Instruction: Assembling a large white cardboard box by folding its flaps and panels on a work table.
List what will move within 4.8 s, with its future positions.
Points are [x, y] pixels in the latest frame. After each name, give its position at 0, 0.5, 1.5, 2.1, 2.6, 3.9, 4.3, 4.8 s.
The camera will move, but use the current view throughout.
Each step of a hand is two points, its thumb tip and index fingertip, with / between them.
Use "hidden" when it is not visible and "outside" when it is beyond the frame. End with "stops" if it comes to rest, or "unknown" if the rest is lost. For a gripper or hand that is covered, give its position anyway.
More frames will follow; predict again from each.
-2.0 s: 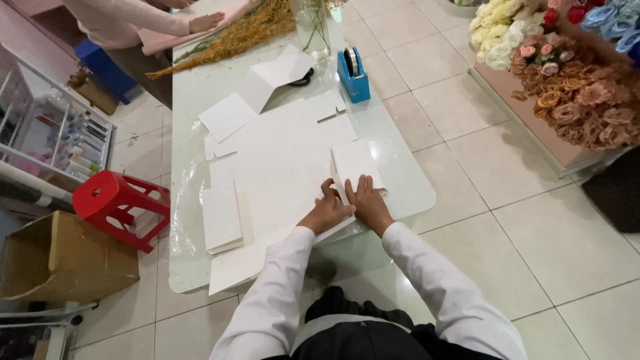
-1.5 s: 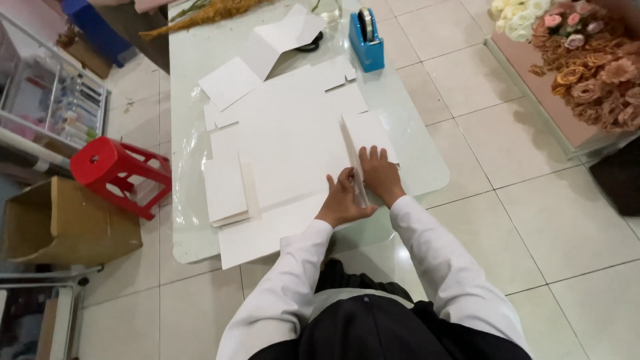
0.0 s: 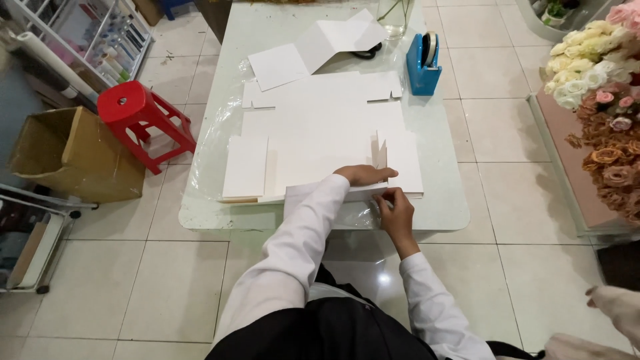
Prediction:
large white cardboard box blank: [322, 140] [319, 143] [325, 153] [340, 148] [346, 149] [326, 151] [320, 158] [327, 154]
left hand: [399, 171]/[381, 184] [397, 164]/[384, 183] [266, 222]/[284, 238] [318, 217]/[329, 224] [327, 206]/[328, 202] [335, 240]/[320, 211] [327, 244]/[303, 208] [327, 244]/[311, 204]
right hand: [376, 196]/[386, 193] [365, 199]/[380, 183] [409, 199]/[422, 183] [341, 236]/[343, 228] [359, 233]/[357, 228] [332, 205]/[340, 198] [327, 218]/[320, 201] [344, 213]/[357, 200]

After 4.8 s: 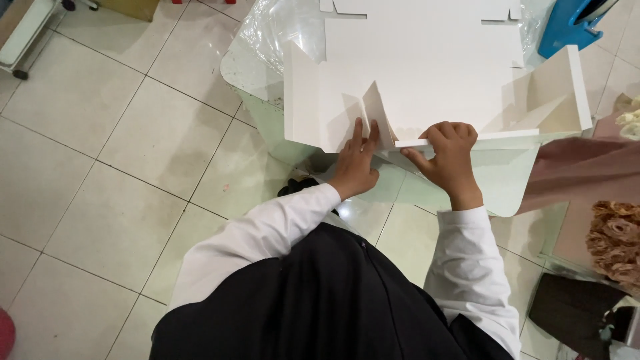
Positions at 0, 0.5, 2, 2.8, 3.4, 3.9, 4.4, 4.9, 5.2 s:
large white cardboard box blank: [425, 75] [416, 72] [399, 75] [393, 69] [355, 76] [358, 97] [391, 76] [358, 66] [363, 71]
left hand: [369, 172]/[374, 123] [374, 168]/[387, 123] [352, 114]/[321, 100] [328, 111]/[314, 99] [302, 162]/[271, 131] [245, 83]/[253, 30] outside [329, 170]/[349, 134] [339, 167]/[358, 155]
right hand: [404, 149]/[423, 142] [396, 149]/[420, 140] [459, 156]/[494, 161] [430, 165]/[435, 150] [427, 200]/[410, 190] [435, 144]/[459, 139] [361, 204]/[364, 183] [409, 193]/[398, 187] [402, 192]/[408, 196]

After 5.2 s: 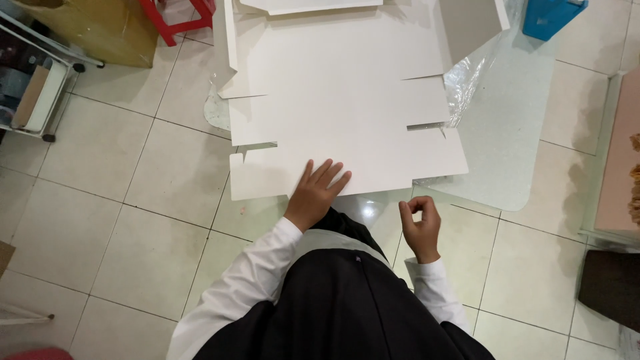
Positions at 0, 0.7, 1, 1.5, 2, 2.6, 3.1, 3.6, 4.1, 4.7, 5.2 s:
large white cardboard box blank: [340, 92] [351, 106] [350, 102] [361, 108] [364, 106] [363, 68] [361, 65] [359, 56] [362, 54] [371, 68] [368, 93]
left hand: [334, 187]/[349, 174] [348, 187]/[347, 189] [346, 190]/[334, 177] [330, 167]/[338, 165] [326, 162]/[344, 166] [333, 69]/[326, 91] [333, 112]/[330, 100] [329, 110]/[325, 106] [331, 106]/[324, 97] [356, 114]/[334, 129] [324, 163]/[326, 166]
right hand: [401, 202]/[408, 206] [408, 189]/[410, 188] [394, 208]/[391, 199] [391, 209]/[385, 201] [396, 188]/[397, 187] [393, 112]/[394, 103] [362, 110]/[371, 89] [328, 133]/[333, 101] [374, 114]/[372, 107] [385, 157]/[404, 140] [396, 194]/[388, 185]

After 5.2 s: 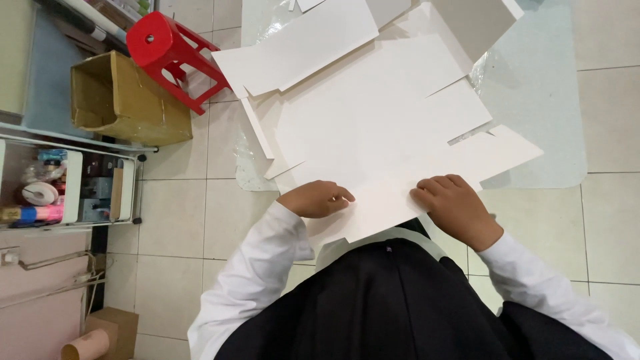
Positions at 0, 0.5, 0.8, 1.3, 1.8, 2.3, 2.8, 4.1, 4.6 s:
large white cardboard box blank: [370, 120] [367, 122] [365, 122] [354, 109] [359, 101] [358, 103] [358, 105] [363, 102] [353, 97]
left hand: [346, 202]/[351, 201] [352, 195]/[368, 188] [353, 191]/[367, 187] [363, 157]/[369, 165] [350, 162]/[358, 161] [345, 153]/[349, 151] [347, 153]/[346, 145] [344, 149]/[338, 140] [337, 145]/[335, 141]
right hand: [430, 204]/[419, 197] [411, 210]/[399, 203] [408, 207]/[397, 201] [379, 162]/[380, 147] [372, 152]/[383, 113] [371, 200]/[386, 166] [384, 194]/[391, 165] [359, 205]/[353, 186] [381, 192]/[381, 163]

